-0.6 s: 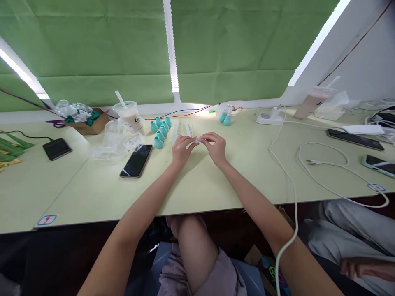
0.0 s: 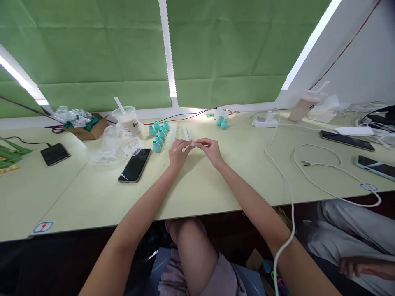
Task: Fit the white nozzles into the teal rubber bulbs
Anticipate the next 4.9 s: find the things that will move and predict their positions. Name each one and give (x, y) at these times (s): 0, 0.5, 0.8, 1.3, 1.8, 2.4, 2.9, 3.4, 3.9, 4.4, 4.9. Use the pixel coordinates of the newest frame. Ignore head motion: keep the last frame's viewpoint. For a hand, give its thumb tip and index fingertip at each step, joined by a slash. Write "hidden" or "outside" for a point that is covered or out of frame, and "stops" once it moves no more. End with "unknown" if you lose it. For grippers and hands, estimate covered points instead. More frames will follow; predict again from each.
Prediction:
white nozzle tip: (193, 144) (196, 147) (196, 147) (196, 150) (195, 148) (196, 149) (196, 147) (196, 146) (197, 143) (206, 141) (208, 145)
left hand: (195, 145)/(193, 143) (195, 147)/(195, 146) (195, 148)/(195, 147) (196, 149)/(196, 148) (195, 148)/(196, 148) (196, 148)/(196, 151) (196, 146)/(195, 149) (196, 146)/(195, 145) (196, 145)/(197, 139) (190, 142)/(190, 134) (177, 139)/(179, 140)
right hand: (195, 143)/(194, 143) (197, 147)/(197, 145) (197, 149)/(197, 146) (196, 150)/(198, 147) (195, 150)/(196, 146) (196, 150)/(196, 148) (196, 148)/(196, 147) (199, 146)/(196, 146) (198, 147)/(196, 143) (205, 140)/(204, 140) (210, 145)/(209, 145)

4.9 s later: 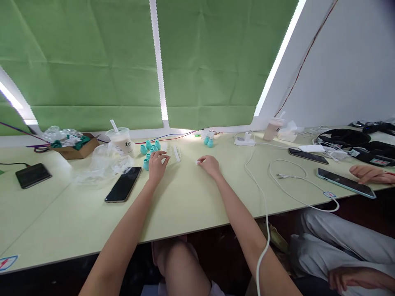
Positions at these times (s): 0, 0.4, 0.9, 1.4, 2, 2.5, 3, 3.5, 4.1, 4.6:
white nozzle tip: (197, 163) (196, 163) (204, 159) stops
translucent white nozzle base: hidden hidden hidden (166, 165) (166, 165) (166, 165) (159, 156) (159, 155) (164, 158) (172, 159)
left hand: (168, 157)/(170, 158) (169, 158)/(171, 160) (167, 157)/(167, 158) (168, 156)/(165, 156) (171, 163)/(166, 164) (164, 160)/(162, 158) (156, 154)/(155, 153) (158, 154)/(155, 155) (167, 156)/(165, 151) (174, 161)/(172, 158)
right hand: (199, 162)/(198, 162) (196, 164)/(195, 163) (205, 160)/(205, 160) (204, 160)/(206, 156) (193, 164)/(190, 164) (174, 165)/(174, 160) (166, 165)/(166, 162) (172, 162)/(169, 159) (174, 161)/(171, 162) (179, 152)/(178, 152)

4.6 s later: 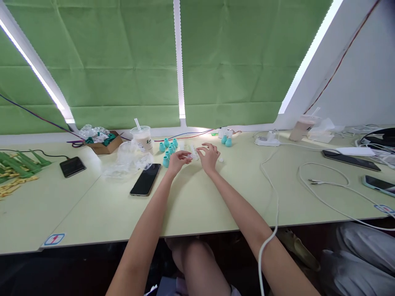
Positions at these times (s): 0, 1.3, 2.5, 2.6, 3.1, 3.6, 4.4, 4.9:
translucent white nozzle base: (191, 156) (202, 164) (202, 162) (203, 162) (204, 162) (205, 163) (204, 162) (198, 157)
left hand: (194, 158)/(191, 155) (205, 165)/(202, 163) (205, 161)/(203, 159) (206, 162)/(203, 159) (205, 162)/(203, 160) (208, 163)/(206, 160) (206, 165)/(204, 159) (201, 159)/(198, 157)
right hand: (199, 149)/(197, 150) (204, 165)/(201, 163) (204, 161)/(202, 159) (204, 161)/(202, 159) (205, 160)/(202, 160) (206, 162)/(204, 161) (205, 161)/(202, 159) (222, 159)/(221, 154)

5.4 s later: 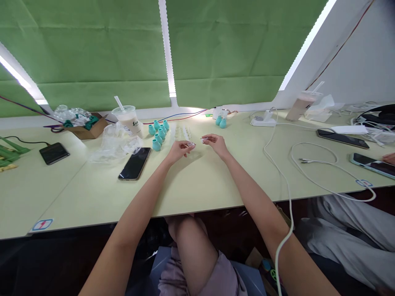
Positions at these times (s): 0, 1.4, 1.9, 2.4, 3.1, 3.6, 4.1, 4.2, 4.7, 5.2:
white nozzle tip: (203, 140) (200, 150) (201, 152) (199, 149) (199, 140) (201, 138) (201, 138) (202, 138) (205, 141) (201, 146)
translucent white nozzle base: (193, 145) (196, 150) (198, 152) (196, 150) (196, 140) (198, 137) (198, 139) (199, 138) (202, 141) (198, 146)
teal rubber bulb: (152, 130) (152, 130) (152, 130) (152, 130) (152, 130) (151, 128) (149, 106) (156, 102) (181, 141) (188, 151)
left hand: (196, 146)/(194, 147) (196, 153)/(195, 152) (197, 155)/(196, 157) (198, 154)/(194, 152) (143, 129)/(146, 127) (154, 129)/(153, 127) (147, 104)/(147, 109) (148, 101)/(150, 105) (186, 139)/(184, 137) (192, 152)/(192, 149)
right hand: (202, 140)/(202, 138) (197, 151)/(198, 148) (198, 155)/(199, 152) (196, 150)/(195, 148) (201, 140)/(198, 139) (202, 138)/(199, 137) (202, 139)/(199, 137) (202, 138)/(199, 137) (201, 141)/(200, 138) (196, 148)/(195, 146)

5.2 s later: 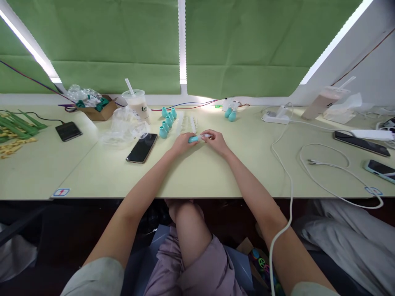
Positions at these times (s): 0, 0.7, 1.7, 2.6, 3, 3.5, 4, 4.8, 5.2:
white nozzle tip: (207, 136) (207, 140) (208, 137) (215, 113) (225, 110) (220, 115) (229, 112) (240, 107) (239, 109)
translucent white nozzle base: (204, 136) (203, 140) (205, 138) (214, 118) (223, 114) (219, 120) (226, 117) (239, 111) (237, 113)
teal rubber bulb: (193, 140) (195, 141) (197, 140) (212, 129) (217, 126) (215, 130) (219, 127) (236, 118) (235, 119)
left hand: (197, 142)/(197, 139) (200, 144)/(199, 142) (203, 141)/(200, 140) (183, 122)/(190, 123) (153, 114)/(164, 118) (148, 117)/(160, 121) (151, 118)/(162, 122) (148, 117)/(159, 122) (147, 117)/(158, 122)
right hand: (202, 138)/(201, 136) (202, 143)/(201, 139) (203, 138)/(202, 131) (209, 128)/(207, 129) (218, 123)/(214, 126) (211, 128)/(212, 130) (214, 127)/(216, 127) (233, 121)/(236, 118) (232, 122)/(236, 118)

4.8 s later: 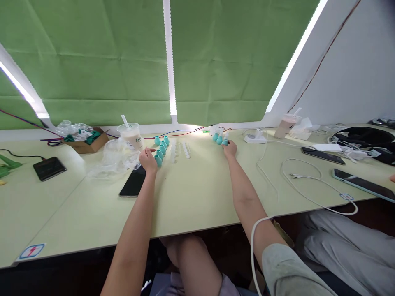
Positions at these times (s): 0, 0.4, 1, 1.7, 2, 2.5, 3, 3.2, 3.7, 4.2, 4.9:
white nozzle tip: (188, 155) (188, 155) (188, 155) (189, 156) (187, 153) (187, 154) (181, 151) (183, 151) (182, 153) (191, 164) (192, 164)
left hand: (145, 148)/(155, 151) (144, 147)/(154, 151) (147, 147)/(157, 151) (152, 147)/(161, 152) (182, 154)/(182, 150) (188, 157)/(187, 154) (182, 153)/(182, 149) (183, 153)/(182, 150) (185, 154)/(183, 155) (192, 165)/(190, 164) (193, 166)/(192, 165)
right hand: (222, 145)/(224, 142) (221, 145)/(224, 142) (201, 150)/(199, 142) (189, 156)/(189, 156) (188, 153)/(188, 152) (189, 152)/(187, 152) (192, 153)/(191, 153) (197, 154)/(194, 152) (191, 152)/(190, 153) (194, 162)/(194, 163) (195, 161)/(194, 164)

